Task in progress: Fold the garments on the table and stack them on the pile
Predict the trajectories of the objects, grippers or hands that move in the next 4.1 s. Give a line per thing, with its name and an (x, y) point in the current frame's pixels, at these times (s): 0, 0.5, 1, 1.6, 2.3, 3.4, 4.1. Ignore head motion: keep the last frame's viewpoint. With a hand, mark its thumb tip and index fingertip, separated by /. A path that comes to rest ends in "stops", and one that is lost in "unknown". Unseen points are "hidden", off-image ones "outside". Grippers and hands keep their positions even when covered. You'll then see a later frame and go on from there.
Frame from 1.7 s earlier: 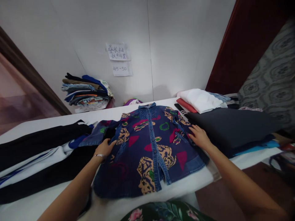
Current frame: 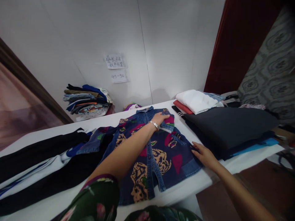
navy patterned shirt with denim trim: (150, 147) (147, 146) (133, 151) stops
left hand: (171, 115)/(168, 115) (138, 88)/(138, 85) unknown
right hand: (192, 149)/(190, 141) (182, 155)/(176, 142) (148, 181)/(141, 171) (164, 166)/(159, 155) (173, 163)/(166, 159) (179, 179)/(170, 171) (165, 160)/(165, 149)

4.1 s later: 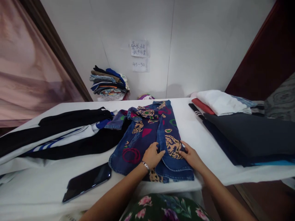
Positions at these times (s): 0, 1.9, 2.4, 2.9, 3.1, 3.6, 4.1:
left hand: (163, 151)/(159, 145) (133, 115)/(128, 110) (134, 98)/(135, 97) (167, 154)/(174, 147) (166, 152)/(173, 145) (166, 153)/(173, 143) (184, 178)/(187, 161)
right hand: (180, 151)/(179, 141) (162, 156)/(161, 145) unknown

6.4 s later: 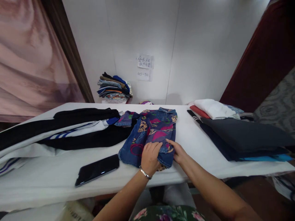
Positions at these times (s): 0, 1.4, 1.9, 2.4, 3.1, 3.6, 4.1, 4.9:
navy patterned shirt with denim trim: (152, 133) (152, 133) (165, 82) (170, 117) (170, 137) (167, 135) (169, 133) (159, 134)
left hand: (161, 153)/(163, 144) (118, 130)/(118, 128) unknown

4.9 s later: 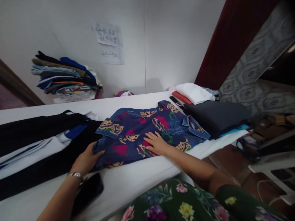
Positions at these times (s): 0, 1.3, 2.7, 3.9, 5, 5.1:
navy patterned shirt with denim trim: (145, 132) (154, 126) (155, 125) (152, 128) stops
left hand: (102, 148)/(98, 143) (158, 136)/(158, 137) (161, 142)/(161, 143) (156, 148)/(159, 141) (157, 126)/(154, 128) (157, 127)/(154, 128)
right hand: (146, 148)/(143, 139) (195, 131)/(192, 132) (193, 138)/(188, 136) (186, 145)/(180, 136) (177, 146)/(172, 144) (177, 146)/(172, 143)

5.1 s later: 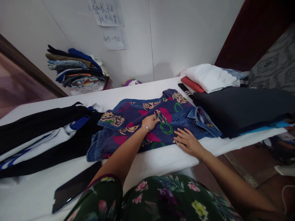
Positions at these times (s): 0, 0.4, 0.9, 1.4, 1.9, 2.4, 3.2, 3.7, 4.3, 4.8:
navy patterned shirt with denim trim: (150, 123) (150, 123) (150, 124) (150, 124) (150, 124) (147, 126) (142, 129) (141, 132) (143, 125) (141, 124)
left hand: (159, 120)/(156, 121) (159, 120)/(156, 120) (156, 136)/(154, 125) (156, 137)/(153, 126) (147, 134)/(143, 124) (147, 135)/(143, 124) (147, 134)/(143, 124) (141, 124)/(140, 120) (135, 104)/(137, 95) (125, 99)/(126, 96)
right hand: (178, 143)/(173, 139) (175, 145)/(171, 137) (186, 139)/(181, 131) (172, 139)/(169, 128) (172, 117)/(169, 112) unknown

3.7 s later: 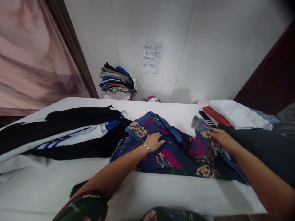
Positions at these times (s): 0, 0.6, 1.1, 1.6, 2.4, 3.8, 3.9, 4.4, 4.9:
navy patterned shirt with denim trim: (171, 149) (170, 142) (168, 140) (166, 149) (172, 155) (167, 150) stops
left hand: (164, 140)/(162, 136) (159, 119)/(162, 112) (151, 112)/(152, 110) (145, 132)/(148, 132) (148, 131)/(146, 131) (146, 132)/(146, 128) stops
right hand: (204, 132)/(208, 137) (264, 99)/(265, 109) (257, 101)/(251, 102) unknown

